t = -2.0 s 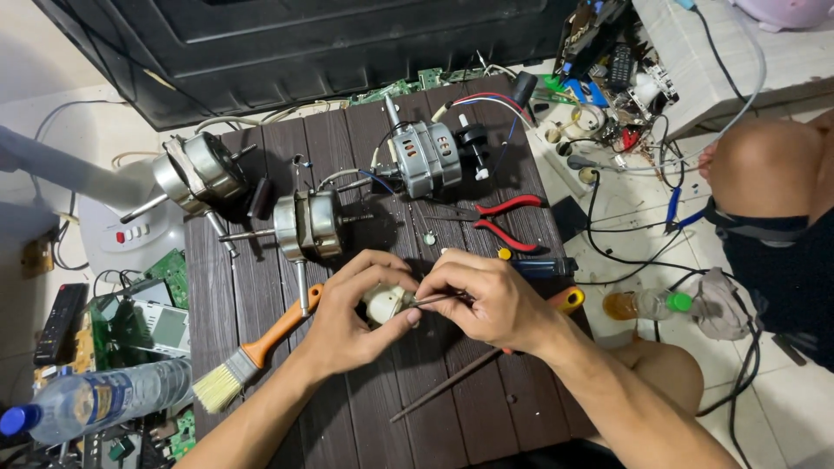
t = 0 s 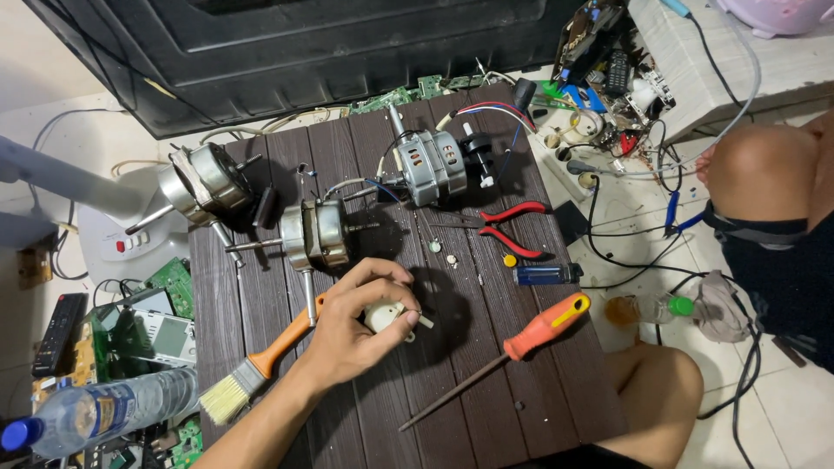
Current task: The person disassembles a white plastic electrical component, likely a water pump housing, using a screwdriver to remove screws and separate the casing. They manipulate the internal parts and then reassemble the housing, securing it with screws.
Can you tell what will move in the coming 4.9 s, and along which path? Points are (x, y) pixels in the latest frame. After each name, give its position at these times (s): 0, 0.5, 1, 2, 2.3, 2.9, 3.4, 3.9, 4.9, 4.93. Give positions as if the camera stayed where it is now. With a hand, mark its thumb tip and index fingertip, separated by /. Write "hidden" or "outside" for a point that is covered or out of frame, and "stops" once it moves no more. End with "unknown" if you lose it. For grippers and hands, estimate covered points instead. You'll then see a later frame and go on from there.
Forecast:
white plastic gear housing: (388, 319) (386, 320) (384, 316) (373, 312) (372, 312) (383, 308) (385, 301) stops
left hand: (416, 312)/(413, 312) (414, 313)/(411, 312) (411, 306)/(408, 306) (391, 290)/(393, 289) (380, 284)/(390, 285) (381, 297)/(392, 263) (384, 293)/(390, 266) (382, 293)/(385, 265) (374, 292)/(386, 268) (372, 292)/(385, 268)

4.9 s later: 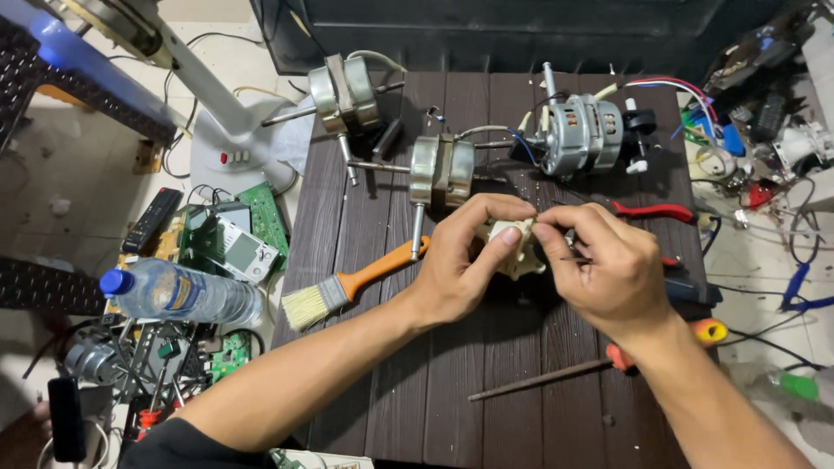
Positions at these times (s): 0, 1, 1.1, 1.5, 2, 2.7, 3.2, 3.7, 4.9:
white plastic gear housing: (516, 246) (507, 261) (506, 264) (508, 267) (507, 264) (508, 267) (512, 273) (510, 278) (504, 265)
red-handled screwdriver: (582, 261) (600, 287) (602, 290) (609, 301) (607, 301) (580, 280) (573, 292) (578, 298) (618, 277)
left hand: (514, 231)/(530, 213) (501, 225)/(529, 227) (501, 224)/(526, 229) (504, 226)/(527, 238) (502, 220)/(526, 237) (505, 224)/(528, 240) (512, 230)/(535, 243) (511, 235)/(534, 259) (495, 225)/(518, 235)
right hand: (539, 222)/(544, 221) (618, 263)/(584, 241) (611, 274)/(593, 250) (599, 292)/(593, 278) (599, 291)/(591, 278) (598, 294)/(591, 279) (588, 320)/(580, 303) (599, 323)/(592, 305) (617, 278)/(632, 267)

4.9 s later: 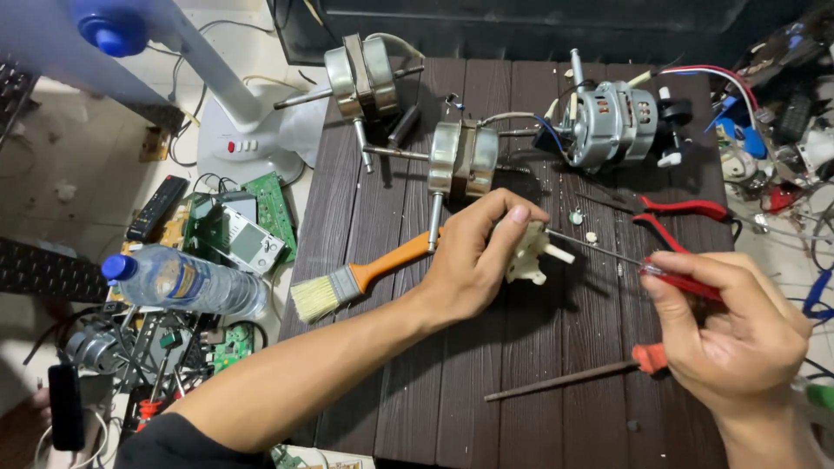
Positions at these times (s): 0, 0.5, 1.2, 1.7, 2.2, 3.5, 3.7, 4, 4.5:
red-handled screwdriver: (649, 268) (636, 274) (638, 268) (628, 271) (621, 273) (557, 255) (555, 251) (575, 272) (573, 269)
left hand: (521, 209)/(543, 222) (513, 209)/(534, 221) (510, 205)/(533, 220) (514, 211)/(530, 228) (514, 210)/(530, 225) (519, 215)/(533, 236) stops
right hand: (649, 270)/(665, 258) (652, 286)/(676, 278) (649, 285)/(679, 265) (652, 269)/(654, 290) (638, 279)/(650, 298) (592, 289)/(568, 251) (594, 292)/(567, 250) (587, 287)/(562, 261) (587, 285)/(557, 268)

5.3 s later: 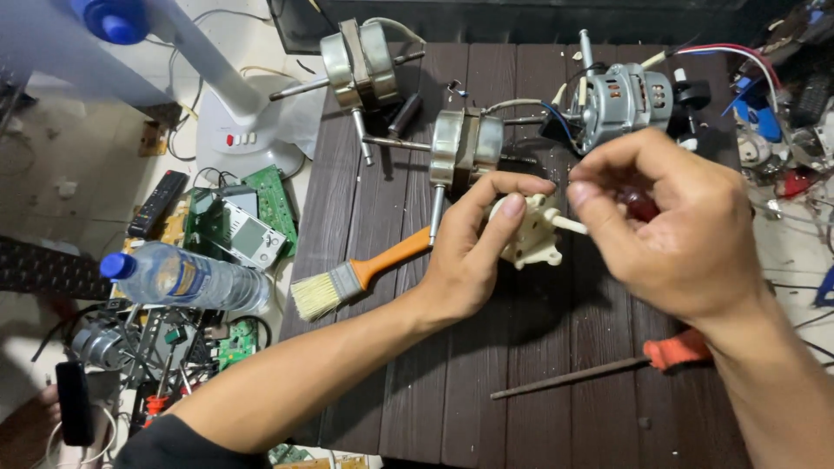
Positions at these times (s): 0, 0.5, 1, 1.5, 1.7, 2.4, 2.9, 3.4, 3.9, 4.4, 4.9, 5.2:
white plastic gear housing: (529, 231) (526, 210) (535, 212) (537, 202) (531, 202) (535, 209) (531, 208) (552, 200) (564, 201) (558, 198) (554, 191) (554, 192)
red-handled screwdriver: (636, 203) (623, 222) (621, 217) (619, 212) (614, 205) hidden hidden hidden (643, 233) (636, 234) (628, 229) (622, 240)
left hand: (515, 200)/(544, 191) (515, 196)/(531, 167) (560, 256)/(529, 156) (572, 268)/(541, 158) (572, 256)/(537, 159) (576, 263)/(549, 162) (575, 261)/(547, 163) (560, 265)/(524, 154) (568, 245)/(540, 171) (548, 236)/(545, 162) (558, 234)/(542, 160) (556, 231)/(547, 166)
right hand: (578, 185)/(585, 177) (551, 199)/(563, 191) (587, 191)/(588, 212) (590, 205)/(594, 182) (584, 200)/(593, 181) (597, 193)/(592, 210) (589, 196)/(592, 217) (608, 193)/(585, 190) (583, 189)/(597, 175) (588, 193)/(583, 186) (568, 194)/(591, 178) (573, 208)/(580, 188)

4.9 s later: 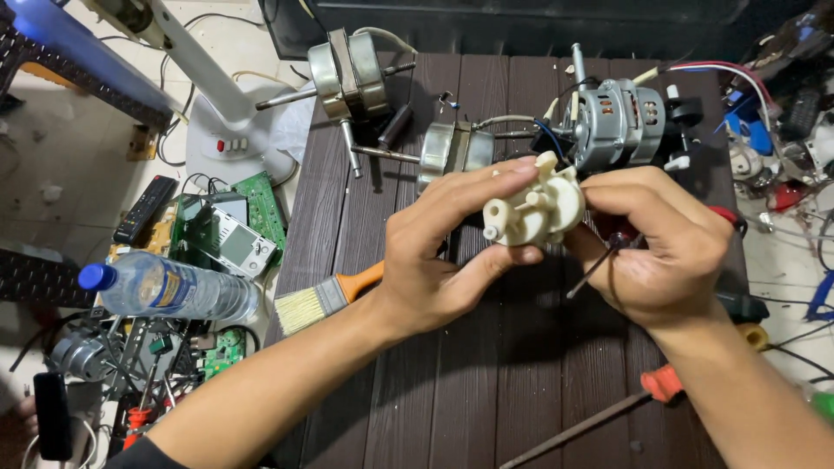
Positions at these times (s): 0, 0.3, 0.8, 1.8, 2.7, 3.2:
left hand: (540, 254)/(524, 179) (539, 252)/(529, 186) (526, 240)/(506, 210) (542, 246)/(548, 236) (529, 245)/(513, 194) (529, 237)/(503, 184)
right hand: (552, 211)/(576, 195) (557, 225)/(564, 205) (552, 197)/(574, 182) (552, 210)/(564, 184) (539, 215)/(556, 187) (561, 201)/(560, 196)

